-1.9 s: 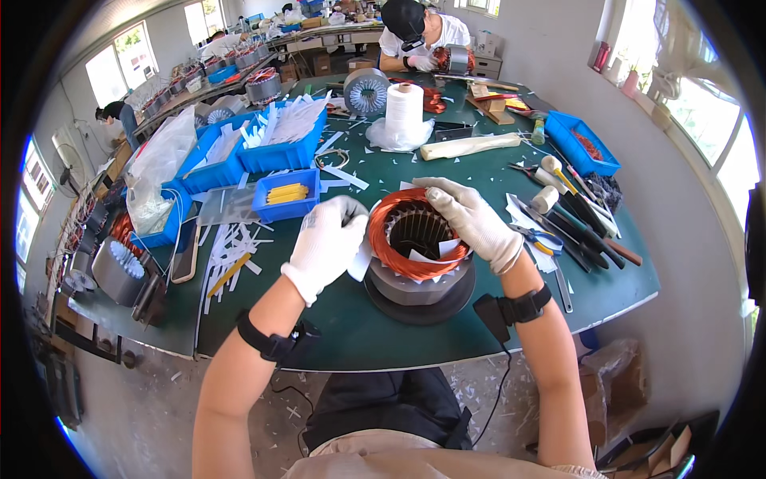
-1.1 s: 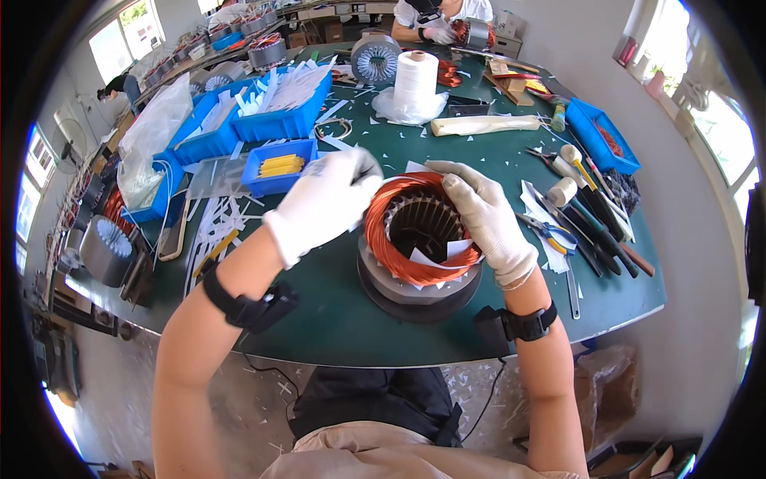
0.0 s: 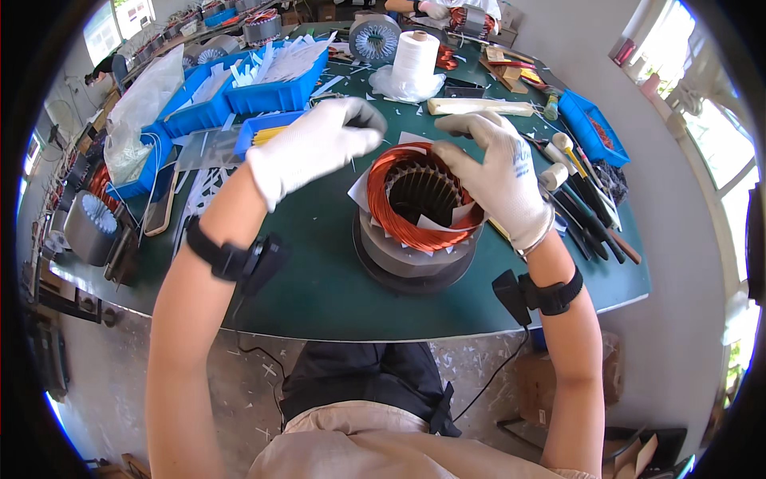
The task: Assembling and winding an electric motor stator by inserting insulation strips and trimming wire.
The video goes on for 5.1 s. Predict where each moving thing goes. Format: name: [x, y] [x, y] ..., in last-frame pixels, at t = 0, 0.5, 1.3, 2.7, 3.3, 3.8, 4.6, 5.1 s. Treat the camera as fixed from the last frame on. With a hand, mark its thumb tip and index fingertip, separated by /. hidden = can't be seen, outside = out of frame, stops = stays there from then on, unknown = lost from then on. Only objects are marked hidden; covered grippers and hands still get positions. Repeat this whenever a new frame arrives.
motor stator with copper windings: [421, 210] [422, 214] [422, 209] [424, 214] [430, 218] [436, 218] [430, 214] [430, 214]
white insulation paper strip: [360, 189] [372, 173] hidden hidden hidden hidden hidden hidden
white insulation paper strip: hidden hidden hidden hidden [521, 175] [410, 318] [432, 263] [452, 268]
left hand: [379, 138]/[381, 133] [427, 143]/[425, 137] [377, 159]/[377, 158] [426, 155]/[431, 147] [388, 148]/[394, 142] [414, 191]/[410, 152] [407, 177]/[417, 144] [410, 179]/[420, 146]
right hand: [445, 144]/[446, 123] [436, 161]/[446, 161] [426, 147]/[441, 148] [445, 158]/[443, 151] [524, 181]/[525, 182] [443, 319]/[432, 311] [436, 306]/[437, 299] [471, 298]/[468, 283]

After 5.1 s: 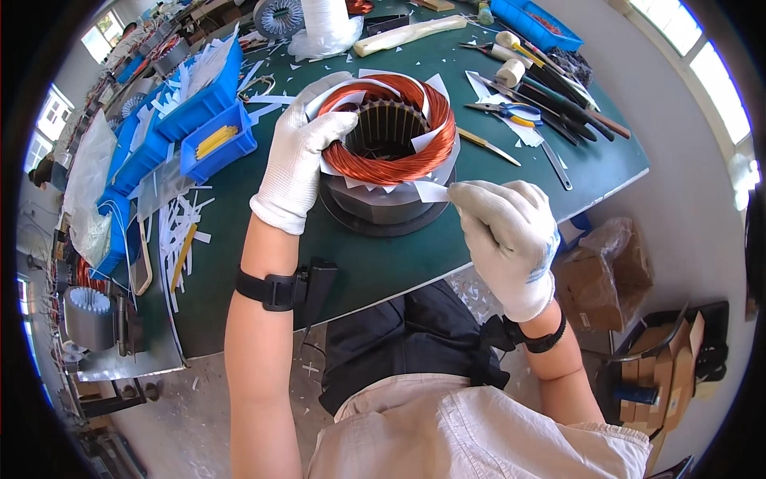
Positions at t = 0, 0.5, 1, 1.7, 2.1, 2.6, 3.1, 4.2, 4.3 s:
motor stator with copper windings: [387, 144] [383, 145] [372, 135] [372, 133] [369, 134] [370, 133] [370, 136] [379, 144] [378, 143]
white insulation paper strip: [432, 192] [382, 185] [317, 190] [299, 155] [299, 149] [306, 140] [301, 136] [319, 134] [319, 134]
left hand: [351, 116]/[351, 82] [354, 127]/[336, 94] [290, 140]/[294, 149] [306, 100]/[298, 111] [306, 100]/[303, 114] [306, 91]/[297, 105] [298, 89]/[295, 98] [346, 88]/[352, 78] [346, 87]/[353, 77]
right hand: [465, 217]/[454, 199] [415, 208]/[405, 189] [363, 46]/[365, 46] [375, 58]/[359, 78] [379, 53]/[360, 66] [380, 56]/[359, 73] [369, 62]/[371, 50] [367, 79]/[375, 77] [364, 79]/[373, 77]

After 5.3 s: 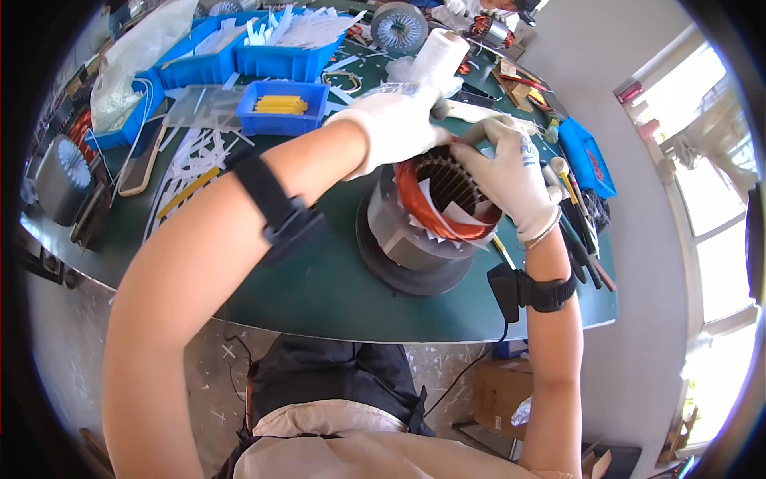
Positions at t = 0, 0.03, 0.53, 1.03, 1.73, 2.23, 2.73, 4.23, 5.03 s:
white insulation paper strip: hidden hidden hidden hidden hidden hidden [578, 249] outside [437, 317]
left hand: [438, 135]/[429, 126] [430, 130]/[421, 121] [388, 152]/[383, 156] [441, 146]/[442, 142] [432, 159]/[428, 147] [163, 144]/[137, 145] [218, 143]/[199, 111] [400, 402]/[408, 388] [417, 132]/[403, 97]
right hand: [462, 148]/[473, 144] [462, 142]/[474, 135] [443, 142]/[454, 145] [447, 151]/[449, 152] [489, 187]/[491, 187] [486, 190]/[492, 183] [549, 253]/[557, 230] outside [464, 319]/[460, 311]

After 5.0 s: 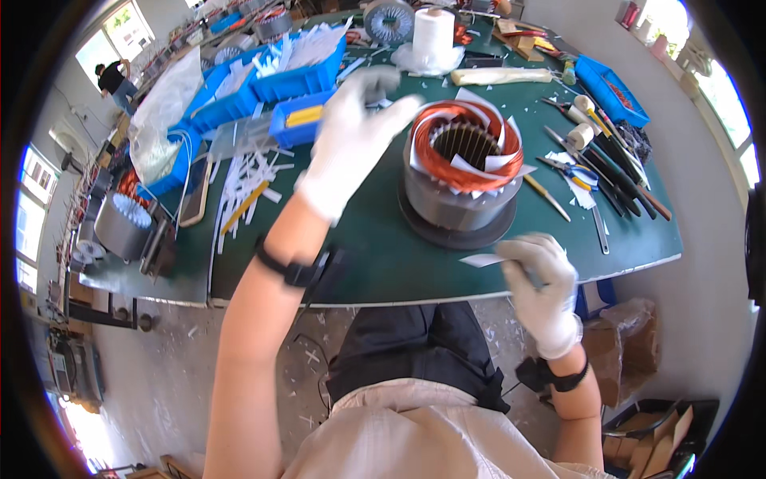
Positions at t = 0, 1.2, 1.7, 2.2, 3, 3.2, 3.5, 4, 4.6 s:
white insulation paper strip: [481, 260] [480, 205] [491, 202] [495, 206] [452, 197] [480, 210] [482, 202] [455, 194] [442, 191]
left hand: [415, 99]/[397, 76] [442, 128]/[450, 101] [441, 126]/[452, 101] [443, 128]/[448, 100] [450, 137]/[428, 104] [439, 140]/[426, 98] [438, 141]/[429, 100] [441, 140]/[432, 99] [433, 143]/[428, 102]
right hand: [509, 259]/[501, 249] [482, 242]/[480, 234] [509, 222]/[509, 210] [510, 228]/[509, 216] [470, 222]/[465, 204] [491, 235]/[491, 218] [494, 226]/[494, 211] [473, 218]/[471, 203] [462, 219]/[461, 203]

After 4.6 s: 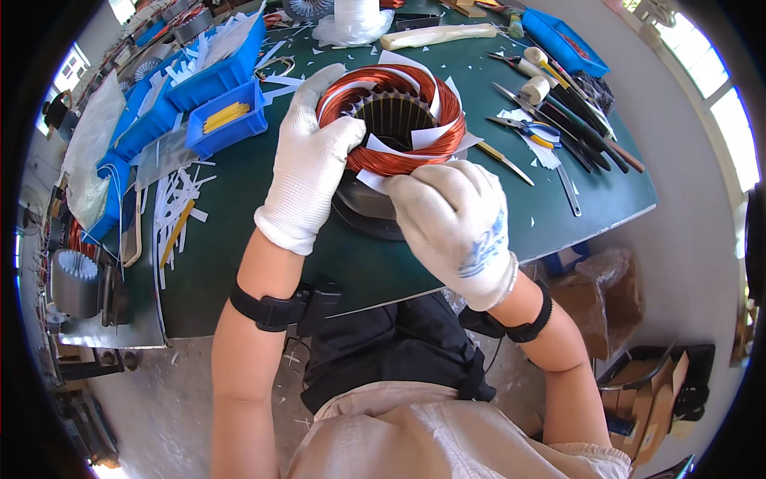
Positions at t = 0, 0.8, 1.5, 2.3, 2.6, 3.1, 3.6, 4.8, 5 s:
motor stator with copper windings: [390, 135] [392, 132] [399, 121] [404, 130] [403, 129] [402, 129] [401, 130] [402, 139] [404, 140]
white insulation paper strip: [372, 181] [384, 206] [315, 130] [320, 125] [336, 115] [340, 125] [334, 118] [335, 105] [335, 108]
left hand: [354, 124]/[344, 74] [351, 108]/[345, 66] [320, 92]/[317, 101] [345, 80]/[344, 85] [337, 72]/[335, 79] [341, 70]/[333, 73] [338, 80]/[330, 84] [386, 64]/[394, 70] [393, 66]/[401, 69]
right hand: [402, 209]/[397, 192] [431, 239]/[441, 172] [413, 34]/[404, 42] [418, 51]/[398, 62] [419, 49]/[399, 62] [419, 45]/[392, 65] [421, 44]/[392, 63] [396, 65]/[409, 66] [406, 70]/[416, 76]

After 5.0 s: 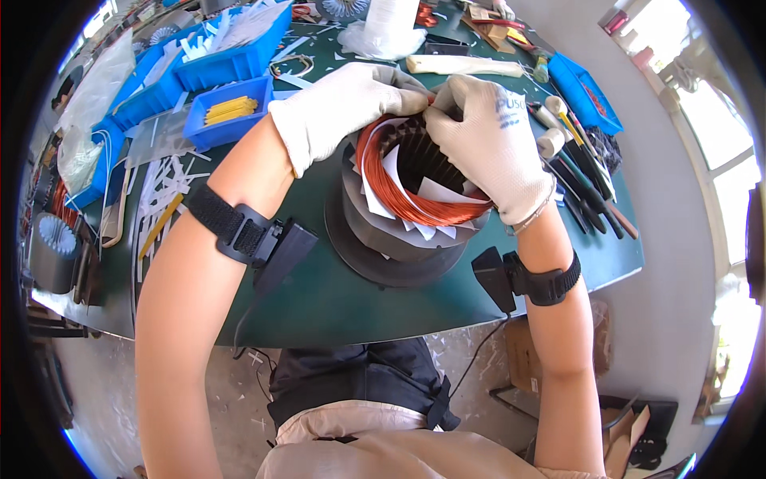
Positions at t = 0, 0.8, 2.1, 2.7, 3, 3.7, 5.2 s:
motor stator with copper windings: [415, 182] [411, 180] [406, 180] [399, 182] [408, 178] [419, 175] [412, 181]
white insulation paper strip: [351, 134] [346, 150] [340, 168] [329, 170] [346, 129] hidden hidden
left hand: [422, 101]/[428, 104] [356, 118]/[347, 128] [374, 107]/[373, 112] [363, 108]/[362, 110] [373, 89]/[370, 85] [413, 92]/[408, 92] [357, 107]/[344, 108]
right hand: [434, 108]/[441, 114] [411, 97]/[423, 102] [426, 111]/[403, 107] [423, 112]/[398, 109] [427, 108]/[413, 101] [438, 118]/[452, 110] [449, 125]/[453, 122]

